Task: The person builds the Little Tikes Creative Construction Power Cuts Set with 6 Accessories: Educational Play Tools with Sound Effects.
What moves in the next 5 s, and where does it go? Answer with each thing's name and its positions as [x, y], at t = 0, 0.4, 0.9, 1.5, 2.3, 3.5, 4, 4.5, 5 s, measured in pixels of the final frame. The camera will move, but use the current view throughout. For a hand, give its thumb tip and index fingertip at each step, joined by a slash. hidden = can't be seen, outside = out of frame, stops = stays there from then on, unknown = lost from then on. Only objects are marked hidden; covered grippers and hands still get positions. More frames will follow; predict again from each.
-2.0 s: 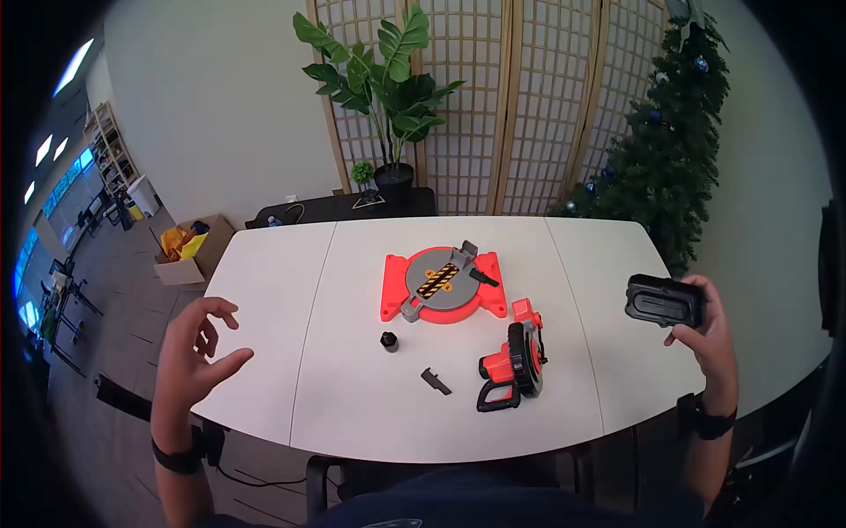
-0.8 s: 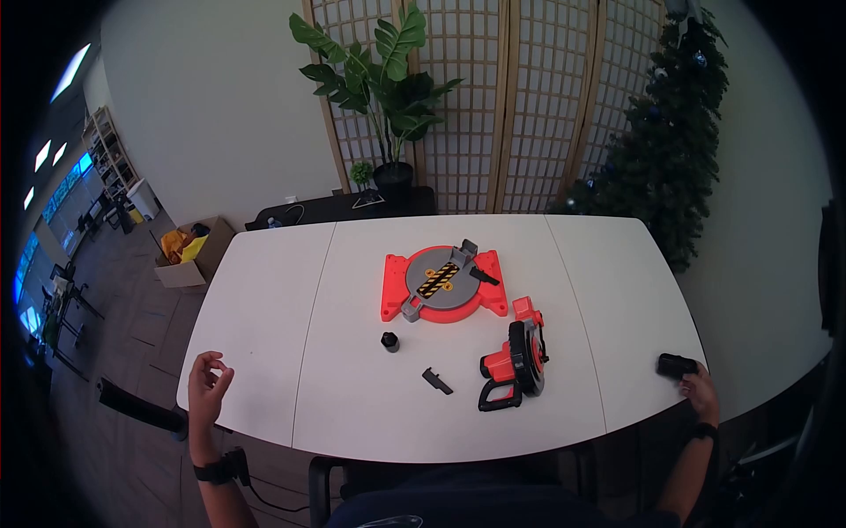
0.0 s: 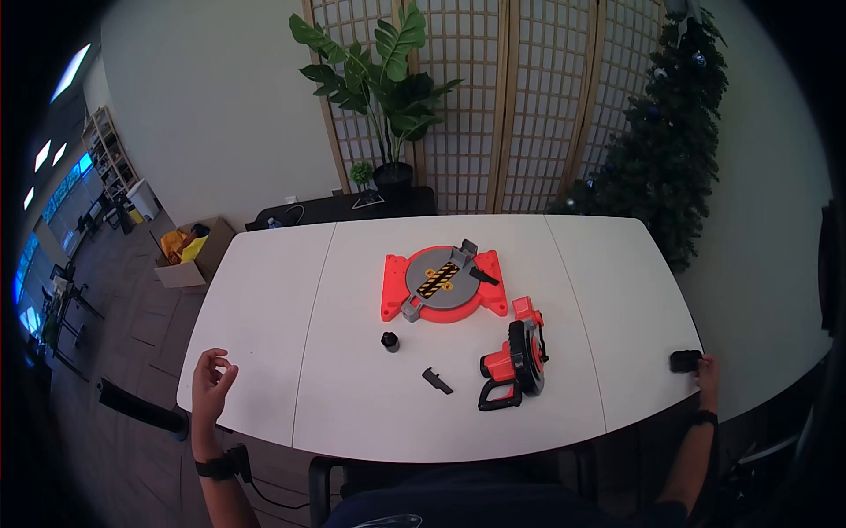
orange and black toy saw head: [518, 359] [518, 359] [518, 359] [518, 359] [517, 355] [462, 322] [438, 312] [359, 271] [347, 271]
left hand: [234, 365]/[226, 350] [237, 365]/[228, 350] [241, 360]/[231, 346] [289, 341]/[280, 321] [339, 334]/[331, 312] [438, 345]/[431, 316] [429, 307]/[419, 305] [353, 257]/[335, 266] [342, 257]/[326, 266]
right hand: [700, 355]/[702, 352] [703, 357]/[706, 355] [705, 331]/[712, 330] [572, 357]/[584, 316] [513, 381]/[523, 313] [464, 360]/[490, 284] [458, 357]/[472, 270] [499, 311]/[506, 288] [490, 308]/[502, 280]

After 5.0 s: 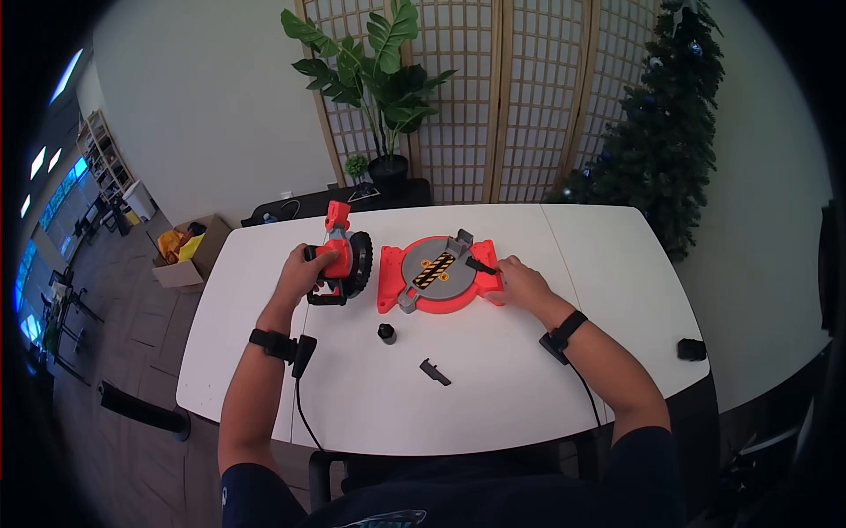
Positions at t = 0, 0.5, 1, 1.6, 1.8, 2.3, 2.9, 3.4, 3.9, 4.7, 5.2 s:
orange and black toy saw head: [341, 260] [339, 262] [337, 266] [349, 274] [353, 278] [358, 279] [349, 277] stops
orange saw base with gray turntable: [439, 272] [438, 272] [451, 282] [458, 293] stops
black knob bolt: [386, 334] [386, 334] [386, 334] [386, 334] [386, 334] [386, 334] [386, 334] [385, 333] [410, 319] [512, 265] [533, 279]
flat black fence piece: [480, 267] [480, 267] [495, 277] [502, 286] stops
left hand: [336, 247]/[321, 257] [335, 249]/[318, 258] [334, 256]/[315, 261] [350, 272]/[328, 262] [354, 277]/[332, 263] [363, 282]/[340, 265] [384, 298]/[380, 275] [377, 335]/[384, 326] [401, 322]/[406, 311] [418, 318]/[418, 282] [411, 333]/[411, 271]
right hand: [487, 296]/[499, 268] [485, 294]/[500, 276] [497, 301]/[508, 277] [508, 313]/[519, 290] [507, 314]/[519, 290] [507, 314]/[519, 290] [509, 314]/[519, 291] [505, 311]/[517, 286] [482, 327]/[481, 293] [506, 276]/[510, 254] [534, 288]/[531, 268]

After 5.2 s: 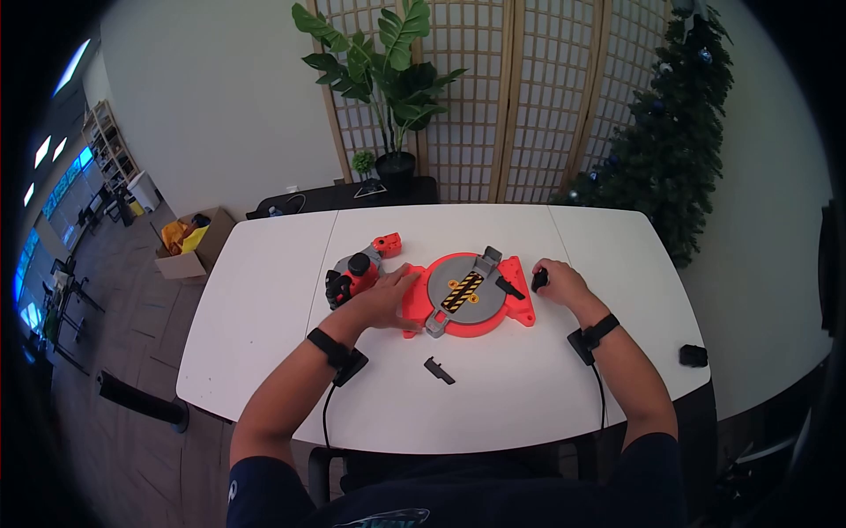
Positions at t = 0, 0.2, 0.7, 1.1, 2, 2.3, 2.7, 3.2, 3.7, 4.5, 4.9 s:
orange saw base with gray turntable: [465, 293] [465, 293] [465, 294] [463, 297] [457, 311] stops
flat black fence piece: [510, 288] [510, 288] [504, 285] [503, 291] [499, 308] [502, 309] [498, 308] [463, 314] [476, 310] stops
left hand: [416, 331]/[418, 268] [417, 331]/[418, 266] [418, 330]/[422, 266] [417, 333]/[422, 270] [409, 350]/[420, 280] [408, 350]/[428, 281] unknown
right hand: [540, 289]/[538, 269] [542, 292]/[539, 270] [500, 323]/[510, 271] [505, 324]/[509, 265] [502, 337]/[502, 280] [498, 334]/[502, 280] [497, 319]/[505, 301] [468, 315]/[471, 305] [481, 283]/[491, 258] [478, 285]/[482, 261] [477, 284]/[478, 259]

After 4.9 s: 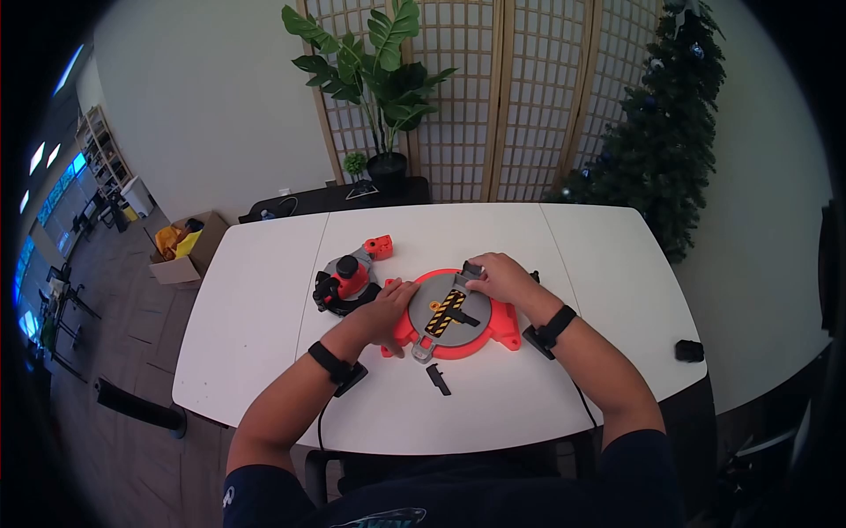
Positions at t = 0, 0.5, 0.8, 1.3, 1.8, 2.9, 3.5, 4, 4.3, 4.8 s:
left hand: [393, 355]/[416, 282] [394, 354]/[417, 283] [394, 354]/[418, 282] [400, 352]/[417, 281] [408, 346]/[413, 278] [411, 335]/[409, 276] [416, 325]/[409, 276] stops
right hand: [469, 284]/[470, 259] [462, 279]/[460, 257] [458, 276]/[450, 255] [456, 280]/[450, 248] [503, 345]/[477, 271] [484, 327]/[476, 270] stops

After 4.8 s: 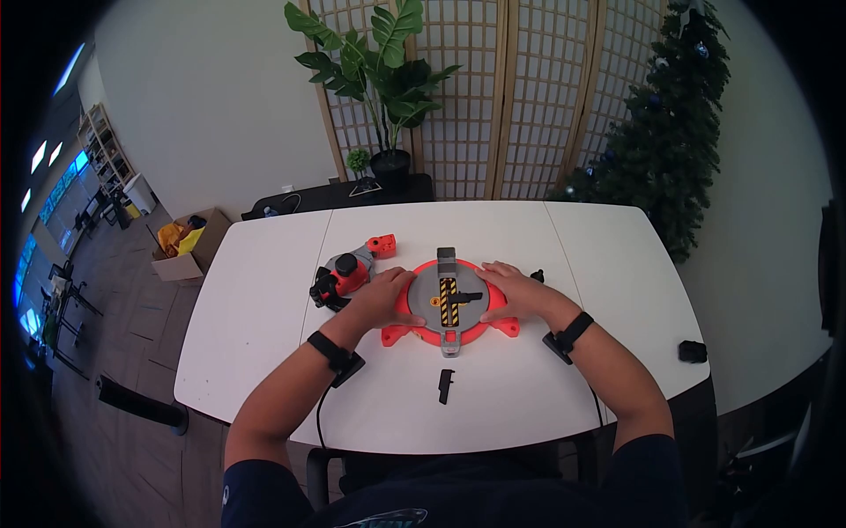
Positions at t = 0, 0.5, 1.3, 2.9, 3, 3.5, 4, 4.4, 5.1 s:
flat black fence piece: [465, 297] [465, 297] [466, 297] [467, 269] [474, 268] [483, 281] [482, 282] [482, 286] [483, 290]
left hand: [419, 324]/[411, 272] [420, 324]/[412, 272] [419, 324]/[411, 274] [433, 292]/[426, 264] [429, 305]/[420, 270] [413, 339]/[404, 268] [406, 338]/[405, 269] [407, 344]/[408, 275] [408, 346]/[408, 279]

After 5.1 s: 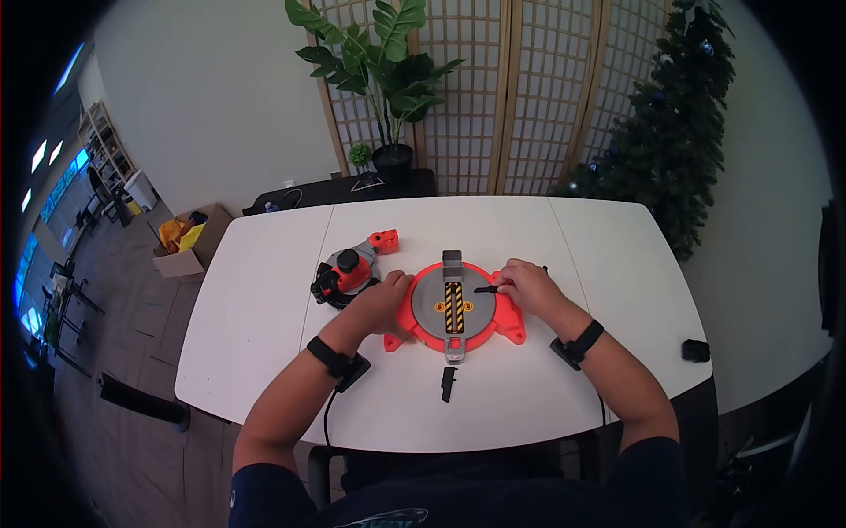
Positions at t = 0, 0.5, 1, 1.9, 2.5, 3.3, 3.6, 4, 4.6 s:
flat black fence piece: [448, 384] [448, 384] [448, 384] [442, 385] [420, 313] [406, 278] [413, 283] [416, 290] [416, 292]
left hand: [411, 343]/[411, 276] [416, 344]/[408, 275] [435, 371]/[453, 356] [437, 384]/[440, 375] [426, 319]/[419, 316] [403, 272]/[407, 272] [404, 278]/[404, 276] [406, 286]/[406, 281] [405, 294]/[399, 288]

